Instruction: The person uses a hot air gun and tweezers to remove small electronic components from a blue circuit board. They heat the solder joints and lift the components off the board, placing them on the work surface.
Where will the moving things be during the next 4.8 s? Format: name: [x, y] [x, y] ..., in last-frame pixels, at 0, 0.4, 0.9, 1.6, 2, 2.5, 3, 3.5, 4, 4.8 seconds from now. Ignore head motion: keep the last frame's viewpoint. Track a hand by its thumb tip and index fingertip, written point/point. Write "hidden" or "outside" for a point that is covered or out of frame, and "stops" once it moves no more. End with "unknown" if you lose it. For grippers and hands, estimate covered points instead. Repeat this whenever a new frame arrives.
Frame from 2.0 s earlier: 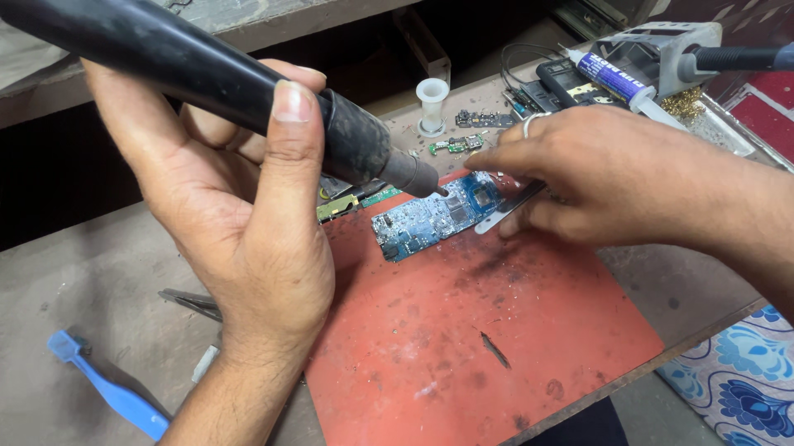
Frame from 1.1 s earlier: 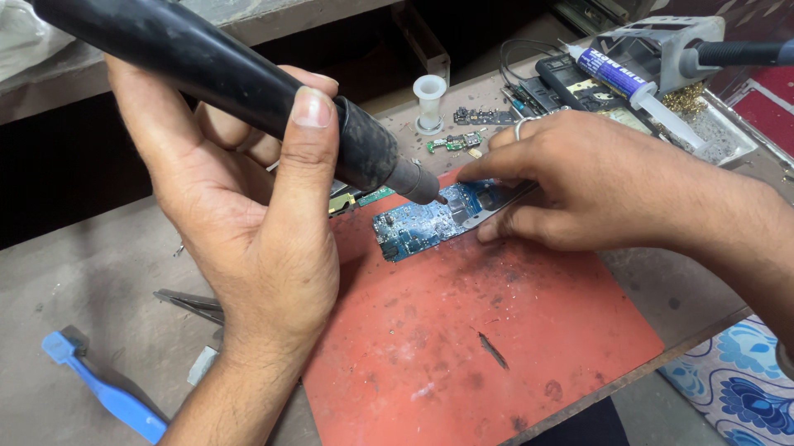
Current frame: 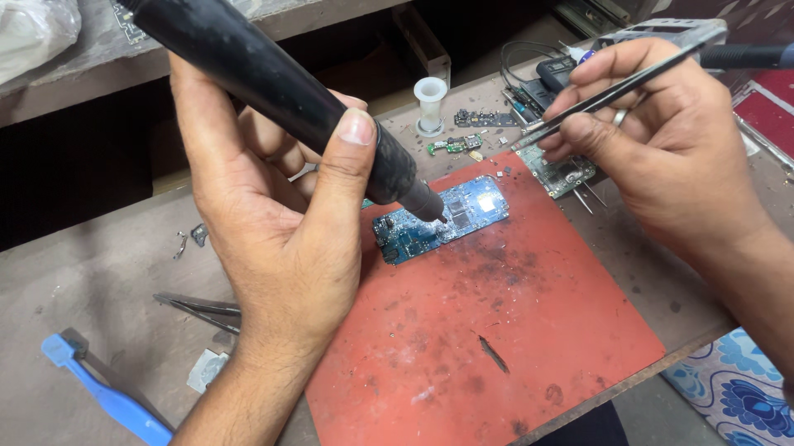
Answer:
metal tweezers: [614, 92] [600, 102] [606, 106] [595, 115] [596, 114] [594, 114] [594, 116] [594, 115] [597, 115] [565, 139]
left hand: [355, 117]/[194, 17] [357, 118]/[192, 25] [357, 118]/[189, 27] [352, 115]/[191, 26] [359, 116]/[194, 27] [357, 117]/[194, 27] [359, 122]/[203, 30] [358, 122]/[199, 31] [363, 119]/[203, 29] [349, 123]/[196, 28]
right hand: [575, 120]/[585, 84] [574, 130]/[584, 97] [574, 138]/[580, 106] [566, 144]/[571, 118] [570, 142]/[572, 119] [566, 145]/[569, 119] [564, 145]/[569, 121] [566, 143]/[571, 119] [570, 143]/[571, 120] [542, 176]/[544, 140]

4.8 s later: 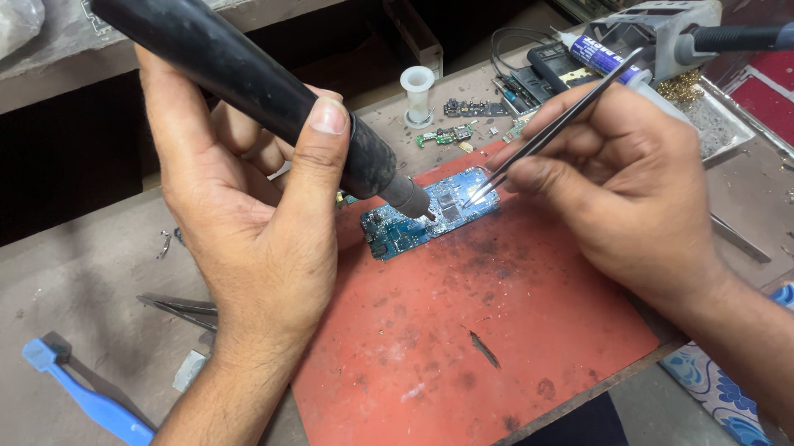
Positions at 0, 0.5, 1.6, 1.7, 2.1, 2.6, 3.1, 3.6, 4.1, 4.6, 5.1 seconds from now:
metal tweezers: [555, 126] [532, 159] [571, 145] [571, 145] [579, 135] [550, 173] [561, 170] [549, 163] [544, 165] [543, 166] [558, 152]
left hand: [331, 111]/[167, 13] [341, 103]/[178, 2] [334, 101]/outside [333, 101]/outside [335, 103]/[152, 2] [329, 108]/[163, 11] [330, 101]/outside [335, 93]/outside [332, 108]/[164, 7] [335, 104]/[165, 1] [337, 99]/outside
right hand: [532, 165]/[533, 128] [505, 192]/[507, 158] [591, 134]/[577, 140] [592, 131]/[577, 139] [575, 138]/[566, 141] [508, 206]/[525, 186] [514, 207]/[534, 173] [535, 200]/[524, 167] [528, 199]/[521, 171] [525, 199]/[521, 173] [536, 187]/[534, 156]

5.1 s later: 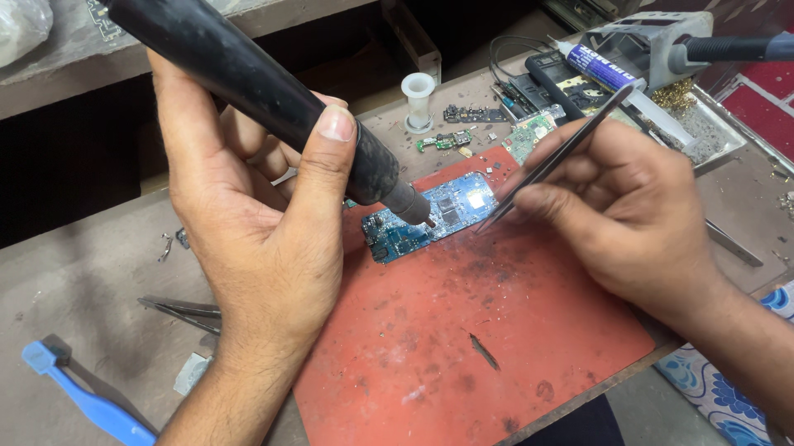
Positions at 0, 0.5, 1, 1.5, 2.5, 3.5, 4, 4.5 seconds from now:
black hot air gun: [275, 102] [277, 101] [278, 97] [270, 95] [284, 108] [297, 115] [295, 114] [289, 111]
metal tweezers: [557, 159] [583, 149] [579, 156] [573, 160] [512, 148] [504, 165] stops
left hand: [340, 107]/[174, 9] [341, 109]/[172, 2] [346, 112]/[182, 6] [340, 111]/[187, 10] [340, 120]/[169, 16] [352, 120]/[188, 14] stops
right hand: [536, 193]/[534, 163] [602, 137]/[583, 145] [600, 141]/[579, 147] [596, 143]/[573, 147] [494, 183]/[487, 150] [490, 197]/[484, 164] stops

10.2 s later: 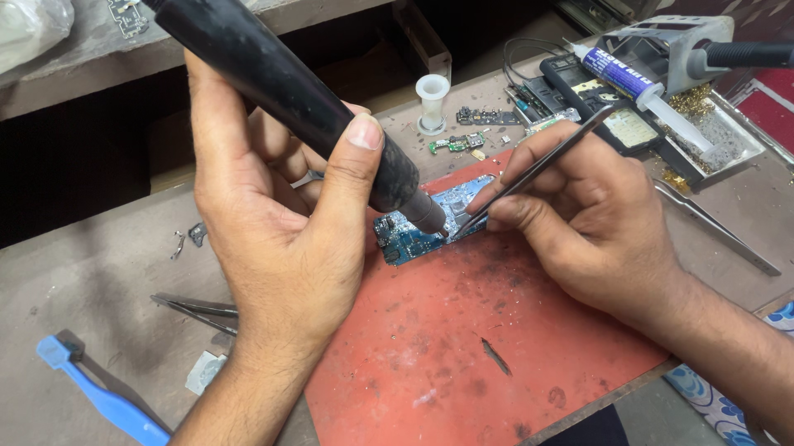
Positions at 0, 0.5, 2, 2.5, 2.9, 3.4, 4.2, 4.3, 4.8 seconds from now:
metal tweezers: [531, 173] [529, 176] [538, 165] [540, 159] [564, 135] stops
left hand: [364, 120]/[207, 13] [364, 120]/[214, 14] [370, 121]/[214, 12] [367, 124]/[221, 18] [373, 125]/[215, 14] [370, 128]/[214, 20] [378, 129]/[219, 22] stops
right hand: [511, 203]/[512, 176] [514, 205]/[510, 178] [513, 194]/[515, 169] [517, 189]/[521, 160] [547, 147]/[538, 139] [546, 153]/[539, 141] stops

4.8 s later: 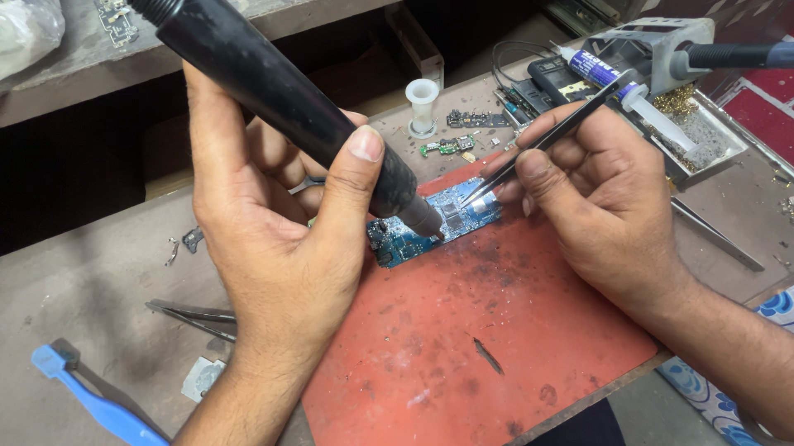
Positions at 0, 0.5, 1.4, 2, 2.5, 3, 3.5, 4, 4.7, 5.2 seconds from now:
metal tweezers: [547, 140] [535, 159] [523, 178] stops
right hand: [530, 156]/[527, 140] [519, 181]/[514, 161] [505, 199]/[499, 185] stops

